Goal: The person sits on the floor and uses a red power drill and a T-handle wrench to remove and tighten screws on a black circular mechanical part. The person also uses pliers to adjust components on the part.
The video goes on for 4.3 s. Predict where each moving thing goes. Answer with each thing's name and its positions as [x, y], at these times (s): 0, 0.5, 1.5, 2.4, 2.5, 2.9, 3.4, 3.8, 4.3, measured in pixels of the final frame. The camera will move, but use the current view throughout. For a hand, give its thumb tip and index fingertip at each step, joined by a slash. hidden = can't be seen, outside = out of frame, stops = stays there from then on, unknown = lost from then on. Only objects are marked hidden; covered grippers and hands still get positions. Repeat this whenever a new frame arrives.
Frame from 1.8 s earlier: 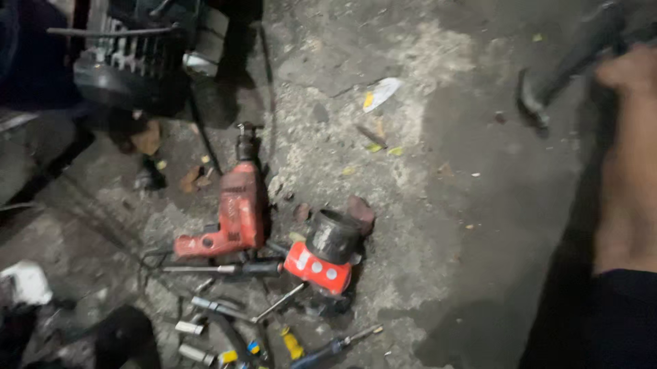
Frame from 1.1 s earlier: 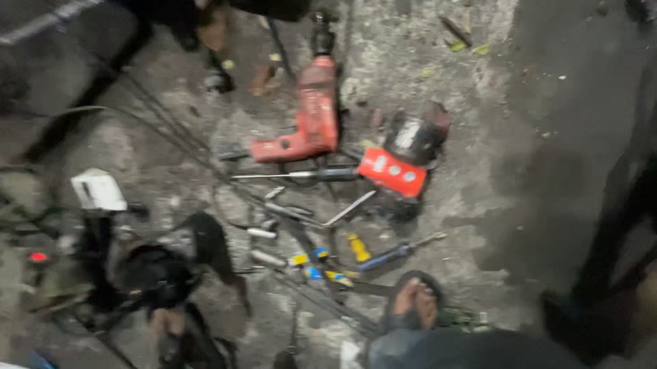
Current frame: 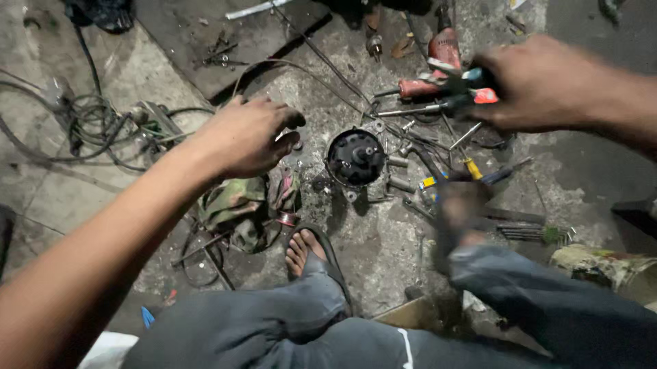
teal-handled pliers: [467, 79] [400, 114] [501, 150] [503, 160] [501, 161] [510, 171] [412, 136] [395, 137] [390, 140]
blue-handled soldering iron: [503, 172] [503, 172] [503, 172] [517, 145] [517, 144] [503, 154] stops
left hand: [296, 143]/[299, 118] [331, 192]/[315, 129] [352, 200]/[325, 145] [342, 205]/[323, 152] [341, 203]/[321, 153] [348, 205]/[323, 151] [360, 190]/[330, 142] [364, 193]/[335, 137] [369, 191]/[338, 137]
right hand: [480, 120]/[485, 81] [400, 134]/[401, 127] [508, 167]/[503, 157] [490, 162]/[497, 155] [489, 163]/[495, 157] [494, 175]/[503, 171] [445, 126]/[429, 103] [409, 125]/[408, 112] [411, 126]/[410, 112]

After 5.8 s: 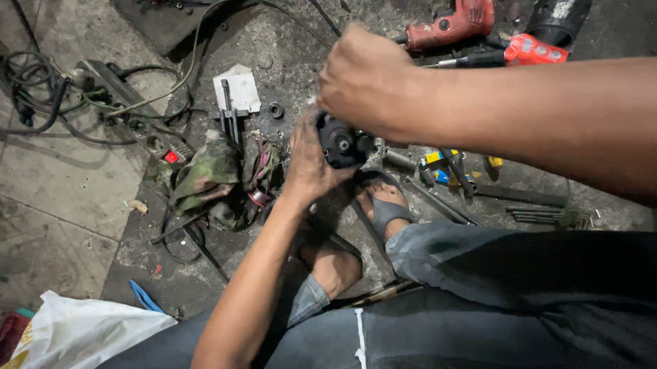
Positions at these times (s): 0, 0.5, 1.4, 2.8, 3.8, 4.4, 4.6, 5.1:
teal-handled pliers: hidden [353, 104] [355, 110] [410, 104] [430, 180] [417, 178] [403, 187] [372, 184]
left hand: [354, 167]/[319, 106] [357, 167]/[320, 104] [356, 171]/[320, 108] [354, 167]/[322, 106] [334, 173]/[308, 137] [335, 171]/[321, 160] [342, 176]/[310, 141] [352, 181]/[314, 125]
right hand: [356, 98]/[366, 95] [365, 79]/[364, 68] [363, 88]/[375, 68] [441, 115]/[421, 86] [433, 198]/[427, 167] [424, 199]/[418, 164] [421, 213]/[398, 183] [392, 207]/[371, 197]

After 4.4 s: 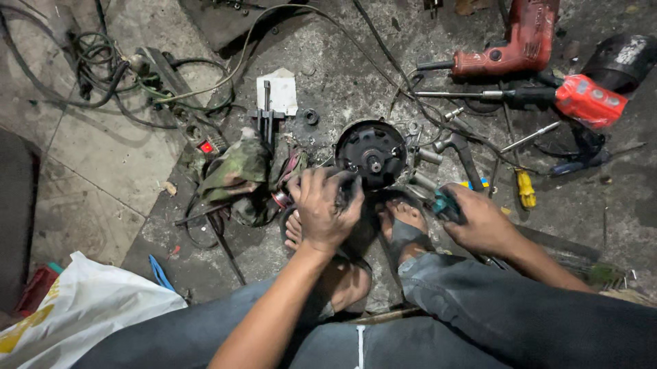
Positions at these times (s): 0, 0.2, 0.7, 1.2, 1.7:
teal-handled pliers: [441, 203] [425, 210] [393, 201] stops
left hand: [360, 185]/[347, 173] [366, 190]/[339, 152] [374, 197]/[346, 136] stops
right hand: [445, 225]/[444, 189] [440, 239]/[420, 204] [410, 229]/[391, 214] [407, 226]/[391, 209] [421, 220]/[393, 212]

